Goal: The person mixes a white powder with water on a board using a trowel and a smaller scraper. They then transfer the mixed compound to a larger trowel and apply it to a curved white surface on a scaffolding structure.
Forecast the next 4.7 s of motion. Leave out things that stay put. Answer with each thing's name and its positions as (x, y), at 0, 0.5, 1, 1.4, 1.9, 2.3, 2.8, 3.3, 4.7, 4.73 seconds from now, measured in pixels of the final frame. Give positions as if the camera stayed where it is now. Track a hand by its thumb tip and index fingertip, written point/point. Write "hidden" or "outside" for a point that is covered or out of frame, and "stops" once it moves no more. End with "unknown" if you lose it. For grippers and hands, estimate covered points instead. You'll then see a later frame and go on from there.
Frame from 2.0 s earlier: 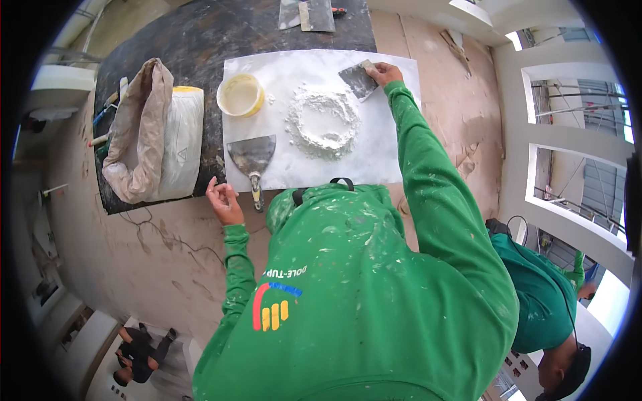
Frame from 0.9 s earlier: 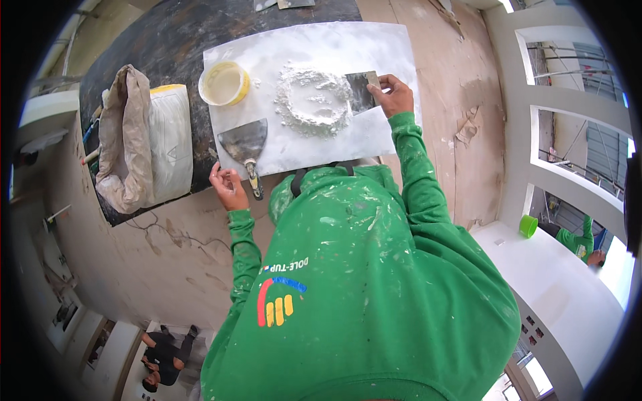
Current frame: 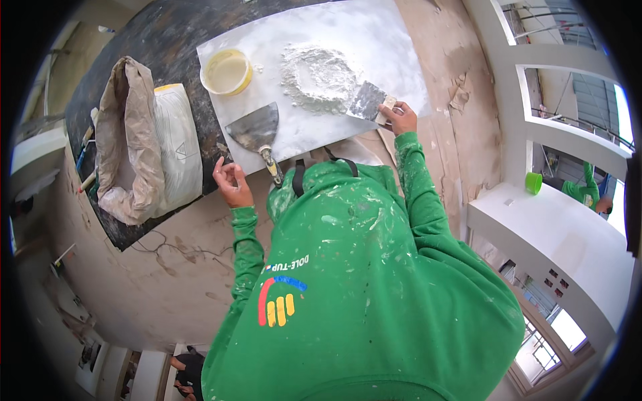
small rectangular metal scraper: (370, 103) (344, 109) (336, 116) (315, 117) (297, 121) (285, 96) (317, 124) (325, 100) (362, 78) (357, 75)
left hand: (237, 166)/(222, 158) (237, 165)/(221, 156) (237, 170)/(221, 162) (238, 170)/(222, 161) (238, 173)/(222, 164) (234, 177)/(218, 168) (233, 169)/(218, 161) (238, 163)/(223, 155) (272, 174)/(250, 174) (271, 175)/(249, 176)
right hand: (379, 106)/(387, 106) (351, 113)/(358, 111) (344, 125)/(351, 119) (319, 125)/(316, 128) (299, 127)/(294, 132) (287, 103)/(281, 101) (321, 130)/(319, 134) (337, 105)/(335, 110) (368, 70)/(365, 65) (367, 68)/(365, 64)

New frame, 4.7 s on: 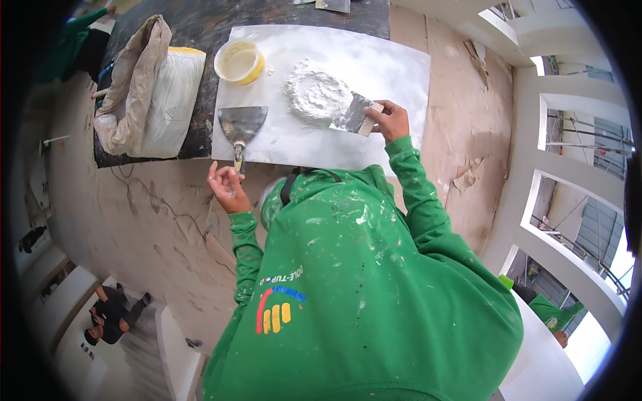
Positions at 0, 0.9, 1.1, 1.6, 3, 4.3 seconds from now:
small rectangular metal scraper: (356, 114) (380, 83) (369, 76) (352, 52) (330, 61) (375, 149)
wide putty trowel with handle: (242, 129) (246, 131) (241, 138) (238, 164) (261, 139) (330, 124)
left hand: (233, 170)/(216, 162) (246, 162)/(235, 157) (244, 171)/(237, 168) (247, 195)/(237, 193) (260, 175)/(249, 168) (299, 142)/(306, 145)
right hand: (368, 111)/(370, 106) (384, 71)/(391, 70) (375, 64)/(383, 63) (347, 41)/(353, 35) (324, 59)/(324, 49) (376, 153)/(375, 141)

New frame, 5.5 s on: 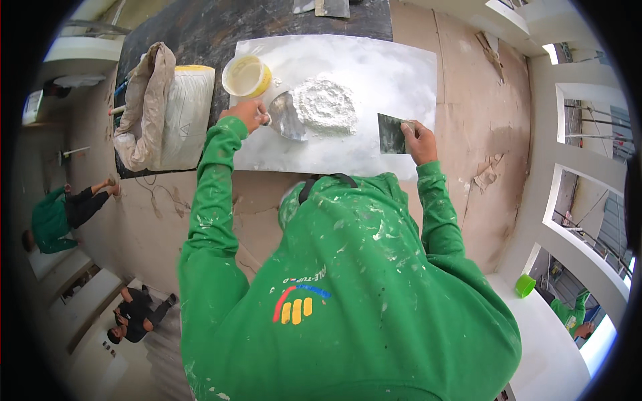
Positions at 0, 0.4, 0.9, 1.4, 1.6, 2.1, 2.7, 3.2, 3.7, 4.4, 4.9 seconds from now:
small rectangular metal scraper: (394, 134) (367, 130) (370, 103) (331, 87) (331, 87) (334, 102) (335, 101) (330, 95) (335, 96) stops
wide putty trowel with handle: (284, 116) (279, 131) (270, 156) (267, 152) (266, 155) (262, 158) (268, 153) (268, 154) (263, 157) (270, 155) (272, 151)
left hand: (267, 119)/(262, 115) (258, 144)/(252, 138) (253, 176)/(250, 171) (248, 171)/(246, 164) (247, 173)/(246, 167) (244, 176)/(243, 170) (248, 172)/(248, 166) (248, 172)/(248, 165) (245, 175)/(245, 169) (251, 173)/(251, 166) (251, 169)/(250, 162)
right hand: (403, 125)/(403, 124) (379, 125)/(380, 127) (372, 96)/(374, 92) (345, 91)/(341, 88) (343, 92)/(340, 91) (341, 97)/(341, 91) (344, 105)/(337, 102) (342, 98)/(337, 94) (348, 94)/(343, 89) (345, 107)/(336, 101) (351, 100)/(344, 93)

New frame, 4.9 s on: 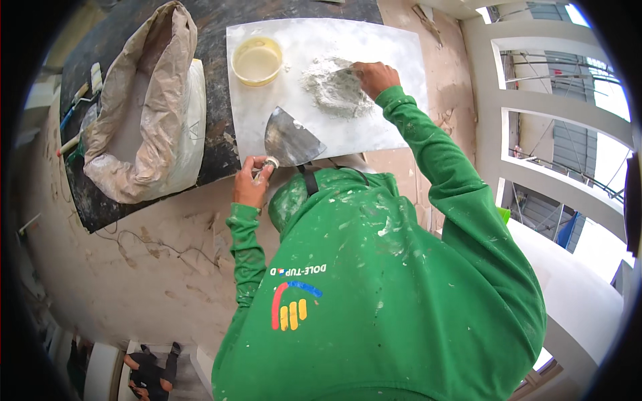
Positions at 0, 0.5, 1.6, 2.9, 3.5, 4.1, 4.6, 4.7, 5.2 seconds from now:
small rectangular metal scraper: (346, 78) (345, 83) (342, 76) (338, 91) (337, 71) (396, 73) (410, 82) (422, 77) (354, 58)
wide putty trowel with handle: (290, 141) (293, 139) (296, 139) (296, 139) (304, 124) (369, 119) (385, 103) (369, 97) (351, 116)
left hand: (270, 167)/(265, 160) (270, 165)/(265, 158) (275, 165)/(270, 158) (276, 164)/(271, 157) (292, 155)/(283, 148) (360, 143)/(364, 130) (383, 132)/(374, 112) (375, 123)/(364, 110) (359, 138)/(350, 133)
right hand: (360, 80)/(350, 74) (356, 77)/(351, 71) (355, 80)/(346, 77) (353, 87)/(342, 83) (350, 72)/(339, 69) (415, 88)/(410, 77) (425, 91)/(421, 84) (427, 88)/(425, 80) (372, 65)/(364, 57)

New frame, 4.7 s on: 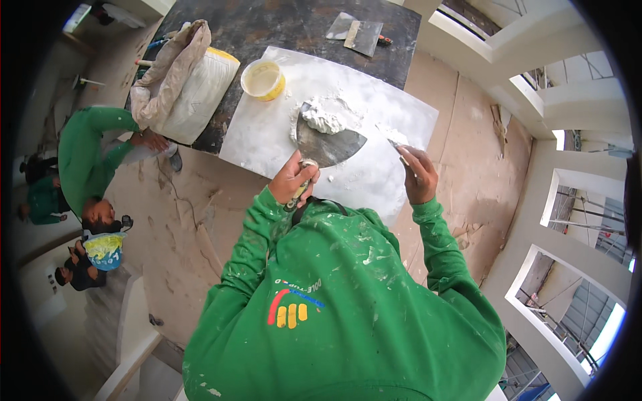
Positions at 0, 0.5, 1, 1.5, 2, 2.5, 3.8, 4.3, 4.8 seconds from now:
small rectangular metal scraper: (396, 146) (333, 105) (336, 103) (363, 119) (370, 114) hidden (383, 123) (320, 121) (334, 128)
wide putty trowel with handle: (325, 143) (316, 158) (308, 133) (322, 127) (341, 136) (329, 124) (319, 130) (319, 166) (319, 164)
left hand: (314, 168)/(318, 154) (310, 179)/(309, 173) (281, 153)/(296, 144) (290, 144)/(312, 137) (304, 147)/(329, 137) (292, 141)/(318, 128) (287, 160)/(302, 147) (300, 186)/(301, 180) (292, 179)/(300, 176)
right hand: (401, 161)/(395, 150) (350, 118)/(343, 106) (334, 96)/(328, 98) (371, 144)/(371, 132) (375, 146)/(380, 132) (366, 135)/(366, 118) (391, 119)/(393, 111) (335, 137)/(321, 126) (345, 106)/(340, 103)

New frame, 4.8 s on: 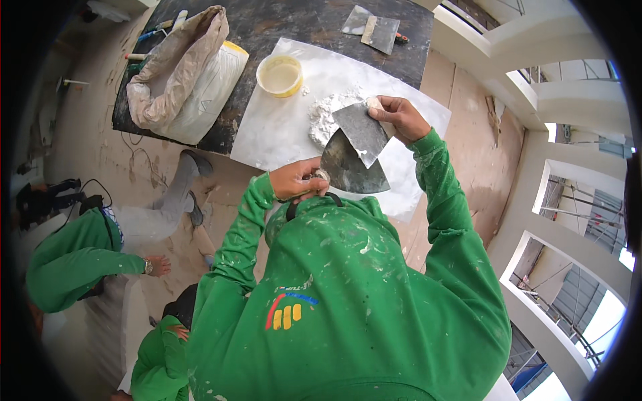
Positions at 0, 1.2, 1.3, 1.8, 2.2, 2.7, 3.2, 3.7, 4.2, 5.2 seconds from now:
small rectangular metal scraper: (361, 131) (387, 112) (360, 133) (387, 179) (363, 120) (408, 151) (345, 123) (373, 90) (338, 132) (348, 131)
wide putty trowel with handle: (348, 168) (322, 162) (273, 158) (264, 167) (253, 152) (238, 162) (252, 159) (249, 182) (248, 193) (249, 194)
left hand: (323, 184)/(328, 180) (316, 193)/(310, 185) (283, 189)/(277, 185) (267, 193)/(264, 195) (256, 180)/(253, 180) (242, 186)/(239, 188) (257, 185)/(254, 187) (258, 206)/(256, 206) (259, 215)/(257, 212) (260, 216)/(258, 213)
right hand: (375, 110)/(367, 106) (391, 138)/(380, 125) (374, 140)/(361, 130) (395, 180)/(395, 180) (358, 126)/(362, 127) (417, 145)/(417, 148) (347, 133)/(348, 130) (376, 83)/(380, 79) (351, 127)/(343, 123) (372, 136)/(367, 131)

